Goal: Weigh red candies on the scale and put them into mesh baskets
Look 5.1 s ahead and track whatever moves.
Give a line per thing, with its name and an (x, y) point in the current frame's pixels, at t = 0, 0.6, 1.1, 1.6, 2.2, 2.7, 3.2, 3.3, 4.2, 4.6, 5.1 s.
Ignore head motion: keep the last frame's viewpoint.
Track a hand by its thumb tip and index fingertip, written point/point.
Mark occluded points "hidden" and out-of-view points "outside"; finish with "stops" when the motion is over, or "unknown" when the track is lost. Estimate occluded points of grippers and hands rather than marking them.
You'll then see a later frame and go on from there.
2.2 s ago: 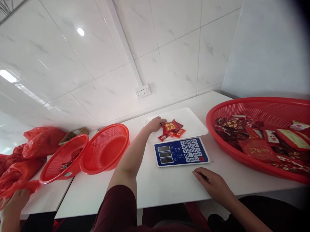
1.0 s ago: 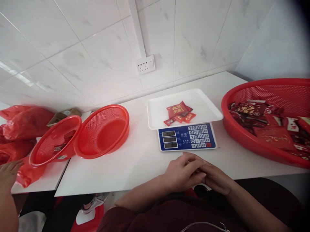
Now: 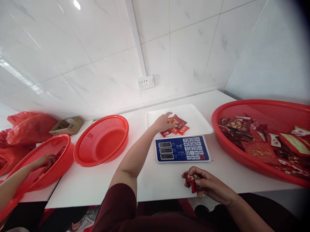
red snack packet with yellow lettering: (174, 121) (167, 121) stops
red candy with white label: hidden hidden hidden hidden hidden hidden (260, 122) (258, 119) (173, 125) stops
left hand: (176, 126)/(171, 113) (166, 132)/(164, 116) (203, 195)/(199, 175) (197, 187)/(194, 174) (186, 174)/(189, 169) (186, 173)/(189, 173) (188, 175)/(192, 176) (188, 177)/(193, 177) (199, 192)/(199, 189) (199, 192)/(200, 189) (197, 188)/(198, 186)
right hand: (193, 182)/(189, 177) (192, 177)/(189, 174) (193, 174)/(182, 161) (191, 179)/(180, 164) (279, 147)/(266, 141) (246, 127)/(250, 133) (250, 124)/(263, 129) (247, 121)/(255, 123) (190, 161)/(196, 173) (188, 166)/(188, 171) (187, 167)/(188, 173)

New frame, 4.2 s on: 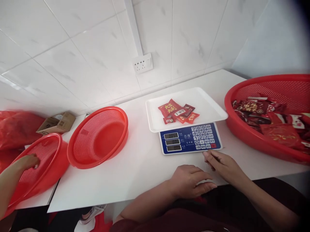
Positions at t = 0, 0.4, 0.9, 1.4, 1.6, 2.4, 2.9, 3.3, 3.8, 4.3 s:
red snack packet with yellow lettering: (169, 108) (169, 108) (169, 108) (169, 108) (170, 109) (154, 112) hidden hidden hidden hidden
red candy with white label: (180, 113) (180, 113) (180, 113) (180, 113) (180, 113) (180, 113) (180, 113) (177, 109) (174, 105) hidden
small red and white candy: (169, 120) (169, 120) (169, 120) (169, 120) (164, 117) (146, 106) hidden hidden hidden hidden
small orange-red candy: (192, 118) (192, 118) (192, 118) (192, 118) (192, 118) (192, 118) (192, 118) (193, 113) (172, 122) (178, 118)
left hand: (216, 186)/(213, 180) (216, 185)/(214, 180) (213, 181)/(212, 177) (174, 128)/(172, 105) (172, 122)/(175, 105) (150, 109)/(151, 107) (138, 115)/(135, 108) (199, 116)/(194, 106) (175, 108)/(176, 104) (184, 122)/(181, 117)
right hand: (203, 151)/(208, 163) (199, 157)/(199, 162) (198, 159)/(198, 164) (200, 161)/(198, 164) stops

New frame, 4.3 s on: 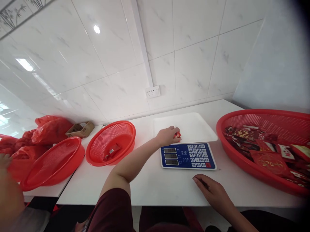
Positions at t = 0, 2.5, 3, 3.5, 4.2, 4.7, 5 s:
left hand: (181, 140)/(179, 135) (193, 179)/(196, 182) stops
right hand: (194, 179)/(193, 182) outside unknown

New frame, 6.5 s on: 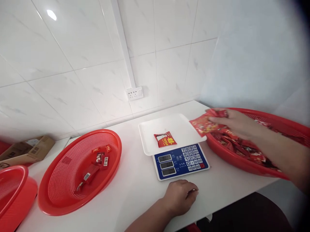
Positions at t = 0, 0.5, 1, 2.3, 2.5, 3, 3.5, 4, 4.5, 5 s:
large red snack packet with gold print: (203, 124) (256, 151) stops
pink-red dotted candy packet: hidden hidden hidden (176, 118) (165, 135) (165, 143) (165, 143) (162, 141) (162, 131) (160, 131)
left hand: (196, 193)/(200, 191) (195, 189)/(199, 191) (194, 190)/(199, 191) (197, 195)/(200, 191) (197, 195)/(200, 191) (198, 196)/(200, 192) (191, 177)/(192, 173) (165, 146)/(167, 138) (163, 130)/(163, 127) (187, 135)/(180, 134)

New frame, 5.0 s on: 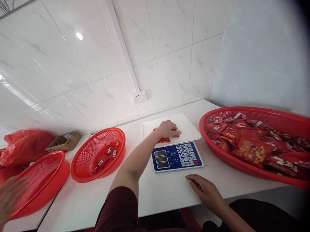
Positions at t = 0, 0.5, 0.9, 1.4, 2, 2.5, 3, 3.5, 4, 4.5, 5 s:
small red candy with gold print: hidden hidden hidden hidden hidden (205, 127) (158, 128) (158, 128) (158, 128) hidden hidden
left hand: (181, 133)/(176, 132) (173, 164)/(175, 158) (173, 174)/(175, 174) (175, 179)/(177, 179) (175, 179)/(178, 179) (175, 180)/(177, 180) (175, 182)/(178, 181) (178, 182)/(180, 183) (173, 173)/(175, 170) (165, 134)/(160, 125) (143, 141)/(137, 132)
right hand: (188, 179)/(185, 179) (199, 180)/(194, 179) (264, 141)/(257, 136) (240, 128)/(235, 122) (256, 129)/(256, 130) (202, 130)/(210, 133) (179, 151)/(178, 148) (184, 180)/(182, 179) (185, 181)/(181, 181) (186, 182)/(182, 182) (187, 183)/(183, 183)

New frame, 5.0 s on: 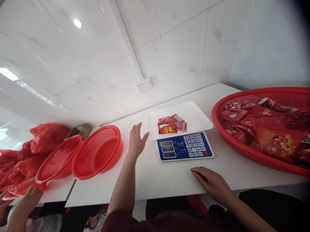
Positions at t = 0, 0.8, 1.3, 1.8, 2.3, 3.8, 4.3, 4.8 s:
red mesh basket: (97, 152) (112, 138) stops
red packet with yellow print and white edge: (167, 129) (167, 129) (167, 128) (167, 126) (127, 129) (123, 145) stops
large red snack packet with gold print: (276, 142) (276, 142) (276, 142) (276, 142) (276, 142) (276, 142) (273, 137) (303, 133)
left hand: (147, 133)/(141, 123) (142, 135)/(135, 127) (180, 134)/(178, 117) (174, 125)/(171, 121) (131, 121)/(127, 114) (140, 136)/(139, 131) (192, 179)/(197, 179) (186, 169)/(189, 170)
right hand: (193, 173)/(189, 173) (193, 173)/(190, 173) (193, 174)/(190, 172) (192, 174)/(189, 172) (192, 174)/(189, 173) (195, 173)/(191, 173) (269, 130)/(270, 113) unknown

